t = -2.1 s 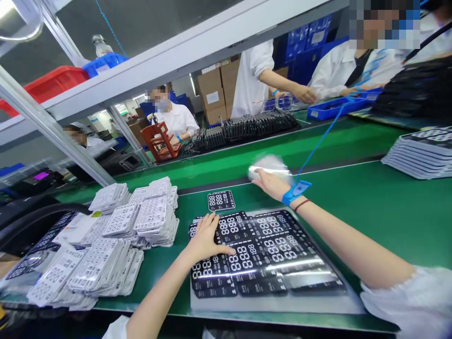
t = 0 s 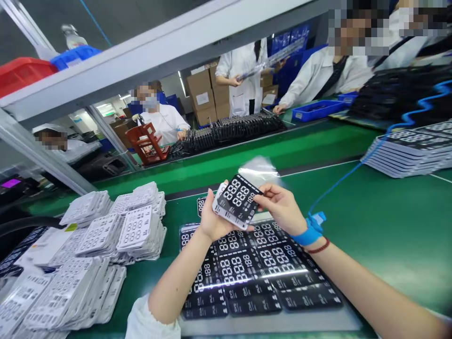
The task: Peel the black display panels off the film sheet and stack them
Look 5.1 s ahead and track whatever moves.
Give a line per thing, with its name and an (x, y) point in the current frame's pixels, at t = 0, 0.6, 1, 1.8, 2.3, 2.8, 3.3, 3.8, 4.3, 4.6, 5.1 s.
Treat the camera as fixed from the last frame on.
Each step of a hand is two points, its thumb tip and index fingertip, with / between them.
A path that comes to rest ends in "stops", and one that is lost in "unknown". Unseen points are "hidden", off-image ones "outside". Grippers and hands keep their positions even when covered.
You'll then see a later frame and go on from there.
black display panel: (239, 198) (236, 205) (234, 207) (244, 204) (247, 204) (227, 206) (206, 202) stops
black display panel: hidden hidden hidden hidden hidden hidden (264, 233) (264, 233) (264, 233) (264, 233) (245, 216)
white plastic plate: (230, 209) (230, 207) (232, 208) (242, 204) (244, 204) (227, 209) (206, 204) hidden hidden hidden hidden
clear backing film: hidden hidden hidden hidden hidden (250, 205) (259, 186) (262, 176) (257, 178) hidden hidden
left hand: (214, 187)/(234, 186) (214, 192)/(226, 183) (216, 192)/(229, 184) (247, 204)/(248, 197) (250, 199)/(248, 195) (220, 192)/(220, 184) (211, 198)/(200, 189) (230, 208)/(223, 191) (266, 268)/(249, 216) (261, 259)/(248, 221) (209, 226)/(182, 201)
right hand: (253, 197)/(258, 196) (250, 203)/(258, 201) (248, 204)/(256, 204) (238, 231)/(250, 232) (243, 227)/(252, 230) (255, 199)/(258, 205) (271, 183)/(275, 187) (274, 169)/(275, 172) (256, 201)/(251, 197) (261, 222)/(265, 223) (256, 205)/(261, 207)

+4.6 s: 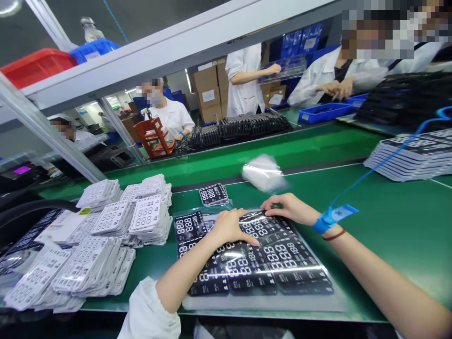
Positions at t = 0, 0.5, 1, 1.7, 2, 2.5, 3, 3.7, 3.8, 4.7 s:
black display panel: (263, 225) (249, 207) (245, 202) (246, 189) (244, 193) (243, 200) stops
white plastic plate: (146, 213) (146, 213) (155, 196) (231, 194) (233, 200) (236, 202) (237, 202) (241, 203) stops
left hand: (263, 246)/(251, 213) (216, 214)/(191, 191) (166, 206)/(139, 191) (232, 198)/(245, 180) (225, 185)/(247, 185) (222, 184)/(244, 180) (221, 183)/(244, 179) (223, 185)/(245, 180) (223, 184)/(245, 181) (249, 202)/(250, 187)
right hand: (264, 213)/(267, 215) (262, 196)/(266, 199) (261, 196)/(264, 198) (258, 189)/(257, 189) (254, 194)/(263, 193) (255, 197)/(266, 196) (254, 197)/(265, 197) (252, 201)/(261, 199) (252, 200)/(261, 200) (243, 219)/(253, 212)

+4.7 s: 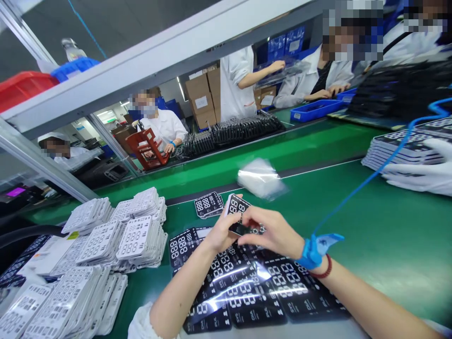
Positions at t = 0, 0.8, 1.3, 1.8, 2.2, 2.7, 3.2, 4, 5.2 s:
black display panel: (240, 214) (248, 215) (249, 221) (199, 196) (206, 200) (213, 202) stops
white plastic plate: (237, 215) (245, 215) (246, 220) (199, 198) hidden hidden hidden hidden hidden
clear backing film: hidden hidden (269, 236) (257, 196) (256, 194) (257, 190) (256, 188) (258, 183) hidden
left hand: (243, 216)/(244, 197) (247, 199)/(258, 226) (256, 208)/(257, 212) (197, 191)/(198, 182) (206, 198)/(196, 187) (216, 215)/(211, 190) (214, 212)/(210, 187) (216, 212)/(210, 186) (244, 282)/(229, 228)
right hand: (237, 238)/(249, 227) (240, 239)/(252, 235) (237, 233)/(258, 233) (268, 186)/(269, 195) (270, 183)/(262, 189) (270, 184)/(261, 190) (272, 181)/(263, 187) (241, 210)/(246, 199) (255, 252)/(243, 224)

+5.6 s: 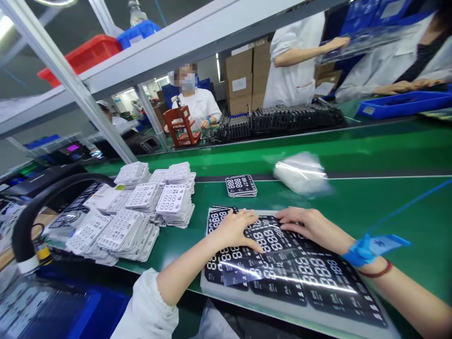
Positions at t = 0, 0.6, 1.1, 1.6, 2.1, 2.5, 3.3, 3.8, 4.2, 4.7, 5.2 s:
black display panel: (295, 232) (270, 211) (280, 185) (277, 182) (282, 190) (277, 196) (274, 198) (279, 201) (281, 197) (279, 201) (240, 171)
white plastic plate: (171, 199) (173, 197) (236, 174) (266, 195) (264, 198) (268, 198) (270, 200) (272, 201) (275, 194) (274, 195) (237, 174)
white plastic plate: hidden hidden (234, 178) (214, 189) stops
clear backing film: hidden hidden hidden hidden hidden hidden hidden (308, 202) (317, 207) (311, 207) (300, 173)
left hand: (266, 257)/(260, 217) (185, 197)/(161, 204) (232, 185)/(230, 174) (264, 191)/(284, 190) (252, 175)/(282, 185) (250, 175)/(279, 177) (252, 178)/(280, 178) (277, 185)/(282, 188) (277, 191)/(281, 191) (286, 192)/(283, 197) (239, 168)/(231, 163)
right hand: (279, 225)/(277, 227) (289, 203)/(287, 208) (292, 192)/(292, 194) (291, 188)/(292, 192) (292, 193)/(309, 195) (290, 198)/(305, 200) (286, 200)/(301, 203) (274, 217)/(284, 211) (272, 214)/(277, 223) (272, 210)/(280, 222) (321, 175)/(321, 185)

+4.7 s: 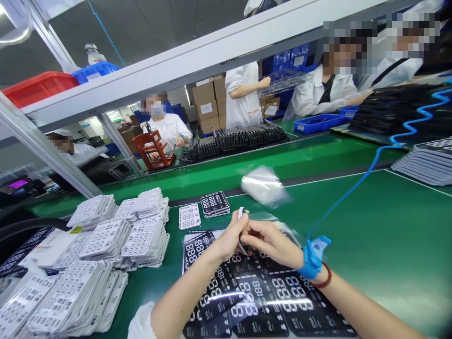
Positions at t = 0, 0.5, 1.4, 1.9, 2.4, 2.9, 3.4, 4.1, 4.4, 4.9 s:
black display panel: (244, 224) (209, 194) (213, 202) stops
black display panel: hidden hidden (217, 253) (217, 253) (230, 241) (239, 230) (253, 204) (246, 202) (243, 209) (243, 210)
white plastic plate: (241, 217) (209, 196) hidden hidden hidden hidden hidden hidden hidden hidden
white plastic plate: (189, 216) (189, 216) (189, 216) (189, 216) (189, 216) (187, 211) (217, 198) (227, 207) (238, 214) (237, 213)
clear backing film: (272, 226) (260, 192) (259, 184) hidden hidden hidden hidden hidden hidden hidden
left hand: (250, 213)/(251, 215) (210, 191)/(202, 186) (220, 281)/(201, 230) (228, 288)/(201, 229) (210, 248)/(193, 220) (195, 219)/(176, 206) (218, 198)/(211, 183) (217, 194)/(234, 186) (224, 195)/(240, 189) (219, 194)/(235, 186)
right hand: (239, 235)/(250, 245) (275, 192)/(278, 200) (256, 190)/(256, 188) (216, 242)/(215, 236) (246, 220)/(248, 226) (260, 210)/(260, 217) (262, 200)/(259, 201) (257, 200)/(261, 202) (255, 206)/(263, 205) (254, 206)/(264, 206)

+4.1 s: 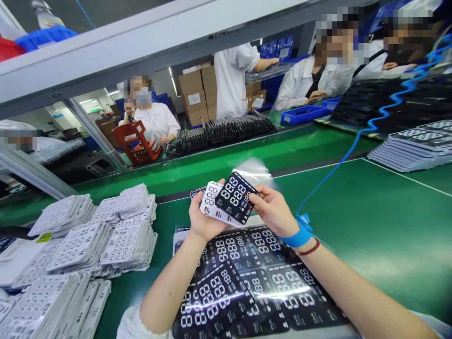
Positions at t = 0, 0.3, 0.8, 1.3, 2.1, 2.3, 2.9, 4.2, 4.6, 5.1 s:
black display panel: (237, 197) (234, 205) (234, 206) (233, 207) (234, 212) (235, 204) (234, 208) (207, 196) stops
white plastic plate: (218, 203) (228, 210) (227, 208) (226, 209) (235, 212) (241, 202) (241, 206) (211, 199) hidden hidden
clear backing film: hidden hidden hidden hidden hidden (283, 218) (283, 218) (256, 190) (255, 189) (256, 180)
left hand: (206, 189)/(224, 181) (213, 190)/(231, 183) (209, 189)/(225, 180) (209, 189)/(225, 180) (229, 194)/(233, 187) (239, 198)/(236, 193) (245, 203)/(238, 199) (218, 208)/(220, 186) (211, 211)/(217, 189) (223, 210)/(223, 182)
right hand: (249, 195)/(252, 196) (247, 201)/(255, 200) (246, 202)/(256, 200) (243, 204)/(253, 204) (235, 222)/(247, 215) (228, 236)/(236, 230) (229, 231)/(238, 236) (264, 183)/(263, 190) (264, 183)/(262, 190) (273, 173)/(273, 181)

